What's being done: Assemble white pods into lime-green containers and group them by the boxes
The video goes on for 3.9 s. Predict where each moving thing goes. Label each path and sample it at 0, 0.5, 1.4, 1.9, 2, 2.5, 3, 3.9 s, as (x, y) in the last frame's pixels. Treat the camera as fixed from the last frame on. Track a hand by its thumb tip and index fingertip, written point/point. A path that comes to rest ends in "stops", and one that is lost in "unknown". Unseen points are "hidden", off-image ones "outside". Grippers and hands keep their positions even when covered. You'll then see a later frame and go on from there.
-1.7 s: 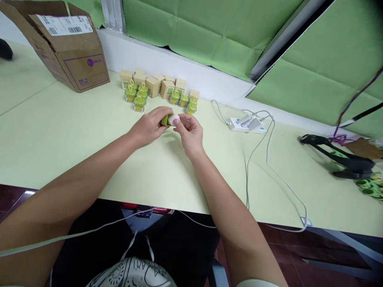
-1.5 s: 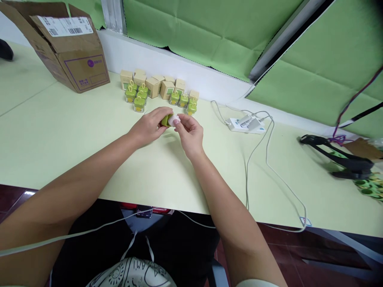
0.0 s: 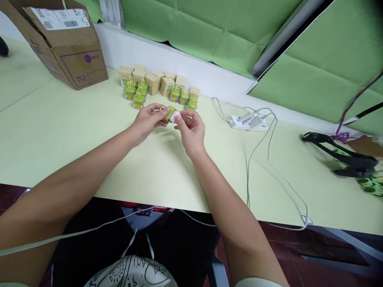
left hand: (173, 107)/(167, 111) (167, 104)/(164, 112) (173, 104)/(171, 115) (174, 106)/(171, 115) (174, 105)/(172, 114) (174, 102)/(171, 114) (172, 99)/(170, 115) (174, 101)/(170, 113)

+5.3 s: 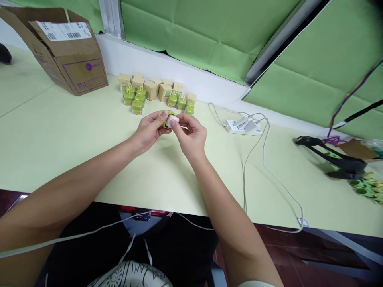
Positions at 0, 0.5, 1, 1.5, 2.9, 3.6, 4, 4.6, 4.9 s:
left hand: (171, 107)/(171, 116) (171, 107)/(170, 117) (172, 107)/(171, 116) (170, 105)/(171, 117) (166, 104)/(172, 120) (166, 104)/(173, 124) stops
right hand: (169, 121)/(173, 118) (170, 123)/(174, 117) (172, 121)/(174, 117) (171, 122)/(173, 117) (166, 130)/(169, 114) (163, 130)/(168, 116) (162, 130)/(169, 118) (165, 130)/(169, 118) (168, 131)/(169, 117)

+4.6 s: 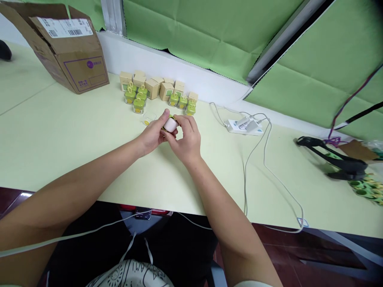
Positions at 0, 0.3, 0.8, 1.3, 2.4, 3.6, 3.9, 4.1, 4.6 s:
lime-green lid with yellow loop: (169, 123) (169, 123) (169, 122) (169, 118) (173, 121) (171, 123) (182, 120) (184, 121) (179, 122)
white pod: (171, 125) (171, 125) (171, 125) (174, 124) (177, 127) (175, 128) (181, 126) (180, 126) (175, 126)
clear plastic cup with yellow label: (147, 121) (147, 121) (147, 121) (147, 121) (147, 121) (147, 121) (147, 121) (150, 120) (161, 128)
left hand: (167, 104)/(174, 127) (167, 105)/(175, 127) (167, 103)/(175, 125) (171, 111)/(170, 118) (176, 112)/(168, 121) (170, 111)/(166, 120) (145, 91)/(145, 99) (152, 109)/(146, 103) (165, 135)/(161, 123)
right hand: (167, 130)/(171, 117) (170, 131)/(171, 117) (166, 130)/(171, 117) (165, 129)/(174, 116) (167, 128)/(175, 115) (166, 129)/(173, 117) (177, 120)/(182, 118) (181, 117)/(185, 119) (175, 119)/(182, 122)

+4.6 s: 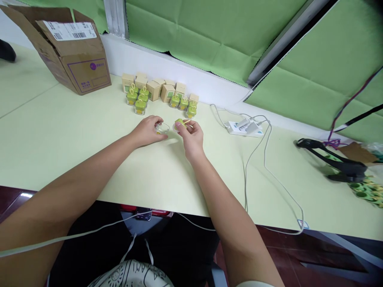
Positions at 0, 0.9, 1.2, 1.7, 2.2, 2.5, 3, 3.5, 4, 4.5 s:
lime-green lid with yellow loop: (181, 124) (175, 124) (175, 124) (168, 125) (169, 126) (170, 127) (170, 124) (172, 125) (173, 127) (160, 125)
clear plastic cup with yellow label: (162, 129) (166, 130) (167, 130) (165, 131) (166, 131) (167, 132) (168, 130) (170, 131) (171, 132) (159, 130)
left hand: (166, 136)/(162, 124) (171, 134)/(171, 124) (172, 133)/(174, 122) (170, 130)/(173, 121) (170, 131)/(176, 122) (171, 132)/(177, 123) (171, 129)/(177, 121) (172, 128)/(176, 121) (173, 134)/(176, 123) (162, 132)/(162, 123)
right hand: (176, 121)/(183, 123) (171, 122)/(179, 122) (172, 122)/(179, 122) (171, 122)/(173, 125) (170, 122)/(175, 125) (172, 124)/(175, 126) (173, 125)/(174, 126) (174, 127)/(176, 127) (175, 128)/(179, 128) (169, 132)/(172, 131)

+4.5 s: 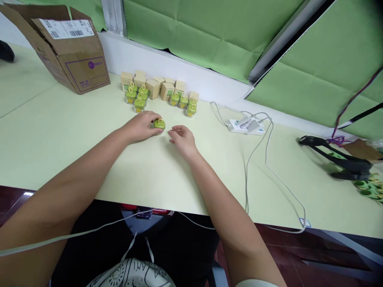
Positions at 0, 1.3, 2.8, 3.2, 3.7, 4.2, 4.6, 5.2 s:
lime-green lid with yellow loop: (159, 124) (127, 100) stops
clear plastic cup with yellow label: (159, 129) (127, 107) stops
lime-green lid with yellow loop: (191, 108) (191, 108) (183, 123) (177, 124) (176, 121) stops
white pod: hidden hidden (177, 123) (171, 123) (170, 123) stops
clear plastic cup with yellow label: (190, 112) (190, 112) (157, 123) (160, 126) stops
left hand: (162, 131)/(162, 121) (127, 99)/(119, 92) (163, 131)/(159, 118) (173, 126)/(172, 119) (170, 128)/(176, 118) (168, 126)/(176, 122) stops
right hand: (169, 131)/(171, 130) (179, 126)/(182, 122) (188, 119)/(188, 122) (181, 122)/(182, 122) (176, 116)/(176, 119) (171, 117)/(168, 118) (169, 116)/(168, 119) (169, 117)/(170, 117)

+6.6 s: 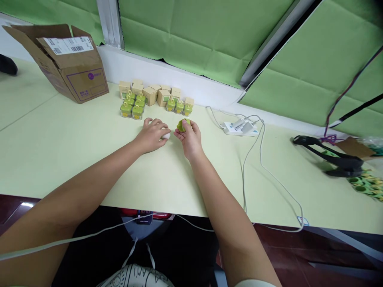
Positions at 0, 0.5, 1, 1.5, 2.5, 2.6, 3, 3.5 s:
lime-green lid with yellow loop: (182, 126) (171, 127) (167, 124) (167, 126) (165, 128) (165, 127) (169, 130) (177, 133)
left hand: (165, 139)/(170, 137) (170, 135)/(173, 118) (168, 133)/(170, 118) (171, 136)/(169, 120) (165, 130)/(162, 130) (165, 130)/(161, 130) (163, 130)/(160, 128) (156, 138)/(156, 136)
right hand: (181, 117)/(184, 122) (172, 120)/(172, 124) (171, 125)/(173, 126) (171, 127)/(172, 126) (168, 122)/(167, 129) (167, 124)/(166, 129) (169, 126)/(170, 123) (177, 130)/(175, 129)

